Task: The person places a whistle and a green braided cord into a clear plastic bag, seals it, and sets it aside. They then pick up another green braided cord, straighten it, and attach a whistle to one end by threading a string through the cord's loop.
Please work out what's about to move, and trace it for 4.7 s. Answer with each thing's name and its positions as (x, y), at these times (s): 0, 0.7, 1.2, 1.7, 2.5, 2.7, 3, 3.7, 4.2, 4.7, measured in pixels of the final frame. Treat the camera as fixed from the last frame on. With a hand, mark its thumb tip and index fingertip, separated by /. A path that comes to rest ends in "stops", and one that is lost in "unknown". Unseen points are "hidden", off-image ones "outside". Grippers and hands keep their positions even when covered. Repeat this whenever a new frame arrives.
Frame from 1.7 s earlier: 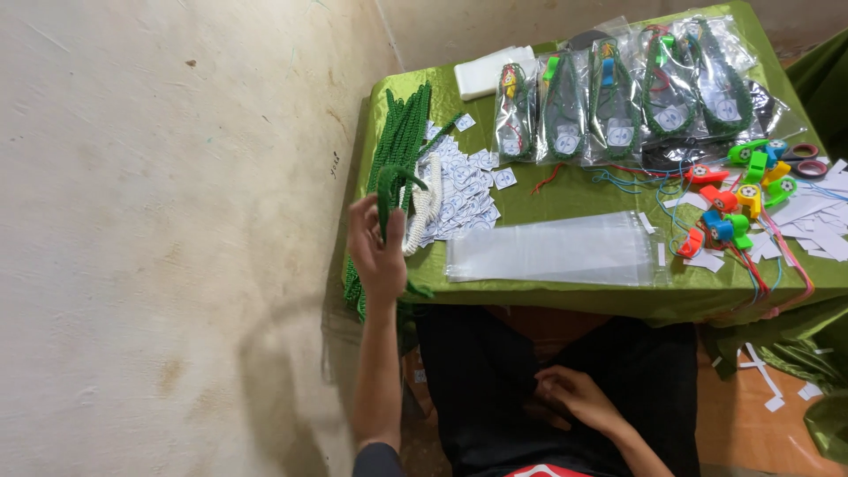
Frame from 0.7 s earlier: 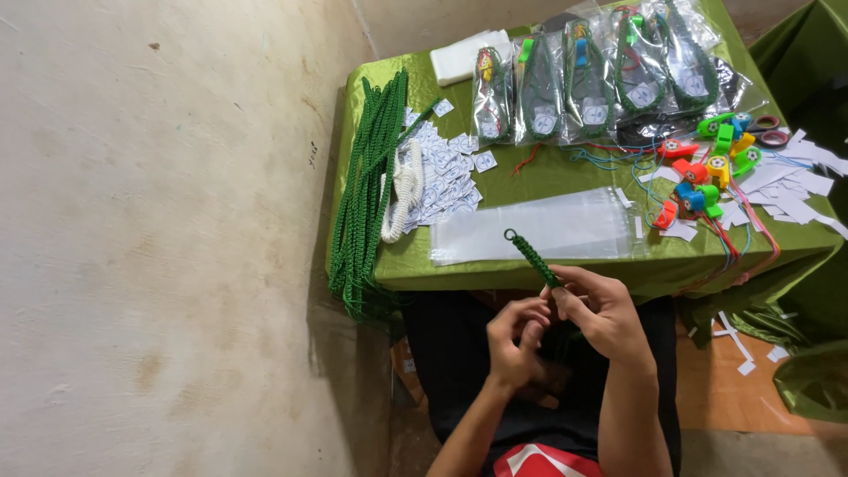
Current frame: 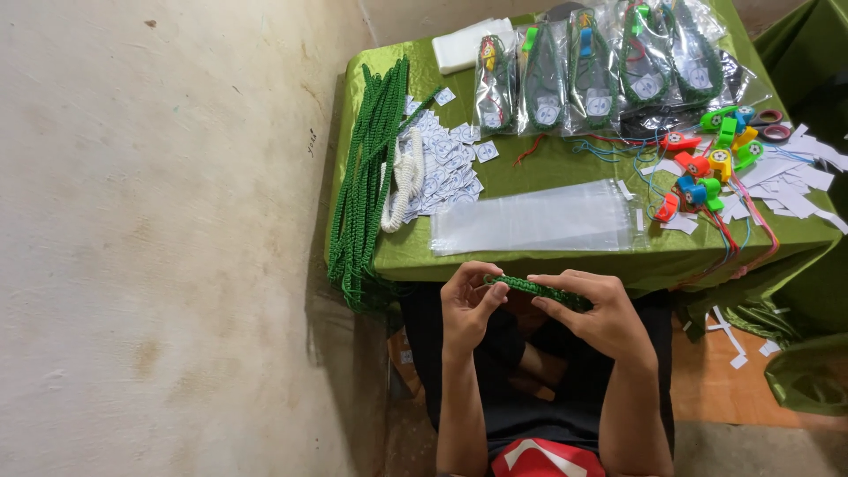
green braided cord: (537, 289) (532, 295) (537, 289) (535, 279) (564, 274) (567, 281) (568, 286) (562, 286) (571, 287) (580, 287)
left hand: (506, 284)/(502, 273) (520, 299)/(516, 285) (513, 294)/(510, 282) (511, 287)/(506, 274) (504, 289)/(499, 277) (507, 291)/(502, 280) (508, 295)/(505, 281) (492, 290)/(491, 276) (500, 295)/(498, 282) (507, 299)/(503, 285)
right hand: (537, 302)/(528, 282) (536, 304)/(529, 290) (548, 300)/(538, 282) (562, 280)/(553, 270) (599, 281)/(600, 268) (602, 285)/(602, 274) (611, 293)/(611, 274) (608, 297)/(604, 269) (624, 295)/(622, 277) (634, 293)/(632, 268)

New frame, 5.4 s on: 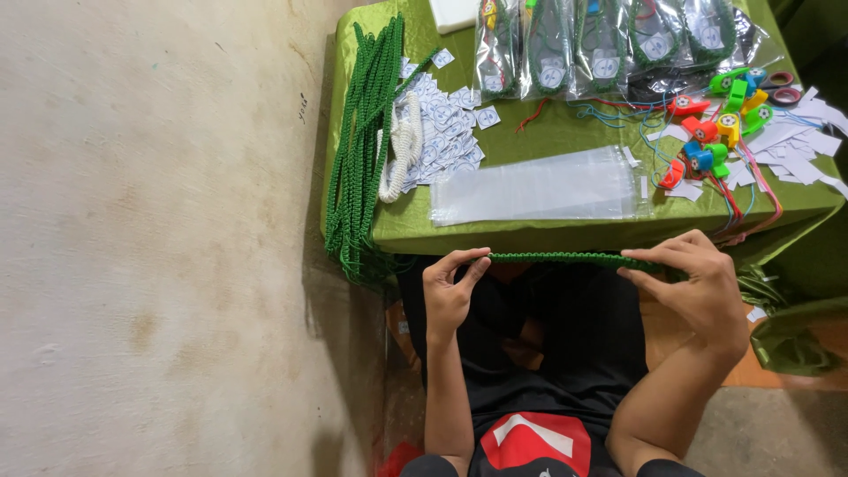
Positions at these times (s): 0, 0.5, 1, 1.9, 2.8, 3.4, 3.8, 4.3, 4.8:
green braided cord: (590, 258) (604, 262) (606, 263) (633, 237) (588, 256) (557, 255) (539, 252) (544, 231) (547, 216)
left hand: (491, 262)/(488, 249) (481, 260)/(478, 248) (483, 254)/(480, 243) (525, 248)/(525, 233) (512, 249)/(509, 236) (509, 247)/(506, 237) (503, 261)/(499, 248) (511, 244)/(506, 224) (514, 224)/(513, 209)
right hand: (627, 279)/(628, 248) (625, 286)/(629, 257) (639, 285)/(635, 261) (688, 253)/(688, 227) (601, 276)/(594, 240) (563, 264)/(555, 247) (554, 259)/(541, 245) (559, 240)/(549, 227) (560, 223)/(547, 206)

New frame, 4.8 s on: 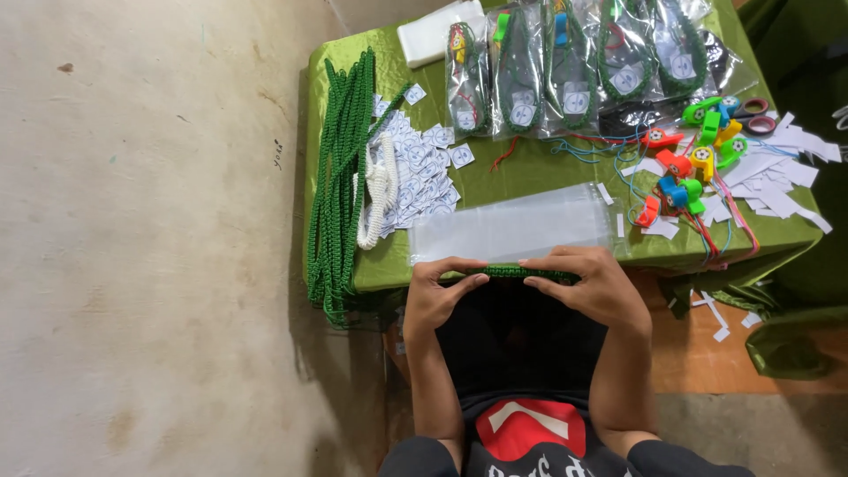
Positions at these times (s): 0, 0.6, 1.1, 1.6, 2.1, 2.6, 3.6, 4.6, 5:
green braided cord: (519, 272) (496, 288) (479, 287) (487, 282) (499, 280) (496, 278) (508, 276) (507, 285) (511, 284)
left hand: (488, 278)/(486, 264) (467, 299)/(463, 285) (454, 300)/(450, 284) (473, 293)/(468, 277) (468, 287)/(467, 274) (481, 288)/(477, 271) (481, 289)/(479, 271) (480, 296)/(481, 279) (478, 297)/(479, 279)
right hand: (532, 279)/(518, 263) (509, 295)/(495, 282) (491, 295)/(479, 282) (497, 290)/(483, 276) (514, 286)/(505, 275) (510, 286)/(501, 271) (521, 284)/(511, 270) (524, 290)/(518, 279) (532, 289)/(524, 275)

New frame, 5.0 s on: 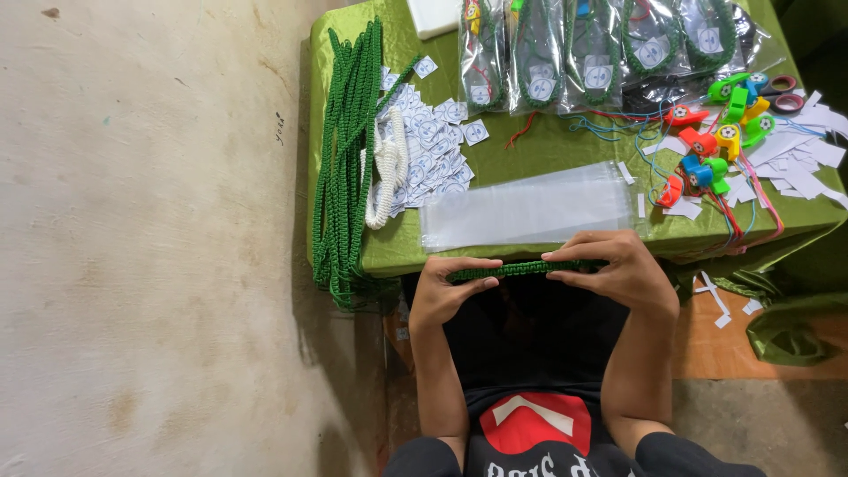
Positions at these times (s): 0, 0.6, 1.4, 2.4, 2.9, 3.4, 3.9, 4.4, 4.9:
green braided cord: (533, 268) (530, 265) (539, 262) (526, 268) (514, 270) (513, 270) (525, 263) (536, 261) (525, 257)
left hand: (498, 280)/(499, 262) (504, 283)/(504, 264) (487, 285)/(487, 265) (490, 283)/(494, 265) (485, 281)/(491, 264) (486, 281)/(492, 263) (483, 276)/(491, 259) (480, 276)/(487, 260) (488, 274)/(492, 253)
right hand: (555, 273)/(547, 258) (548, 271)/(542, 259) (565, 267)/(562, 254) (541, 273)/(532, 258) (528, 277)/(516, 263) (526, 276)/(516, 262) (546, 269)/(542, 254) (561, 266)/(556, 252) (548, 261)/(544, 250)

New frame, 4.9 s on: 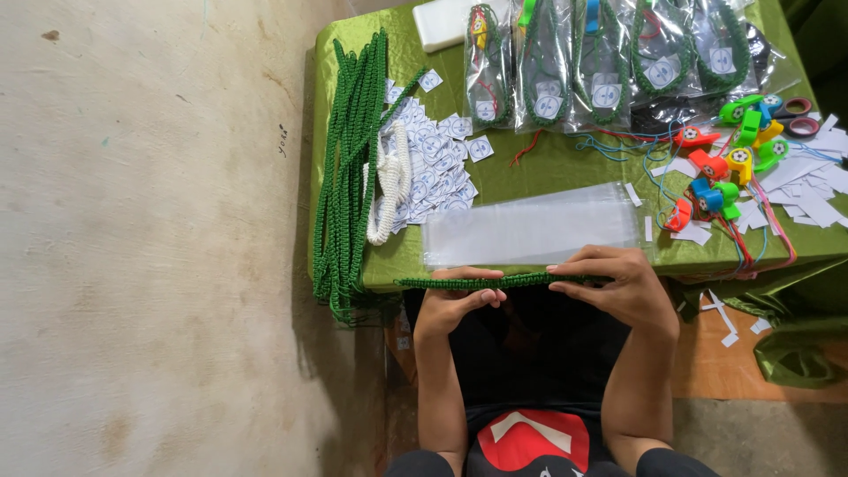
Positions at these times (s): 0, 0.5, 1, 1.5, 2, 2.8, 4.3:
green braided cord: (533, 278) (539, 267) (560, 137) (543, 140) stops
left hand: (494, 294)/(499, 272) (492, 283)/(498, 263) (492, 161)/(499, 139) (484, 150)/(489, 133) (488, 147)/(494, 136) (496, 155)/(495, 132) (503, 161)/(504, 136)
right hand: (556, 283)/(552, 273) (555, 271)/(550, 256) (553, 147)/(549, 131) (560, 148)/(551, 142) (553, 141)/(546, 130) (555, 146)/(545, 131) (547, 148)/(537, 135)

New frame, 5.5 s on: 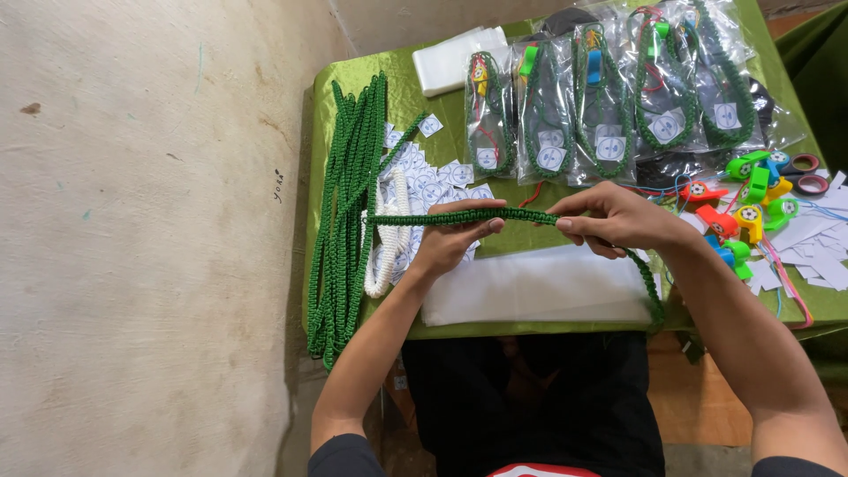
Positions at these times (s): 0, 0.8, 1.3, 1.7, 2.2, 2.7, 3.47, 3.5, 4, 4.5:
green braided cord: (537, 216) (527, 218) (521, 219) (522, 222) (518, 215) (515, 219) (508, 219) stops
right hand: (566, 223)/(549, 234) (554, 229)/(539, 211) (547, 230)/(528, 212) (542, 232)/(523, 214) (552, 226)/(535, 207) (546, 231)/(530, 207) (539, 225)/(525, 211) (539, 225)/(525, 211) (547, 228)/(534, 211) (545, 225)/(534, 210)

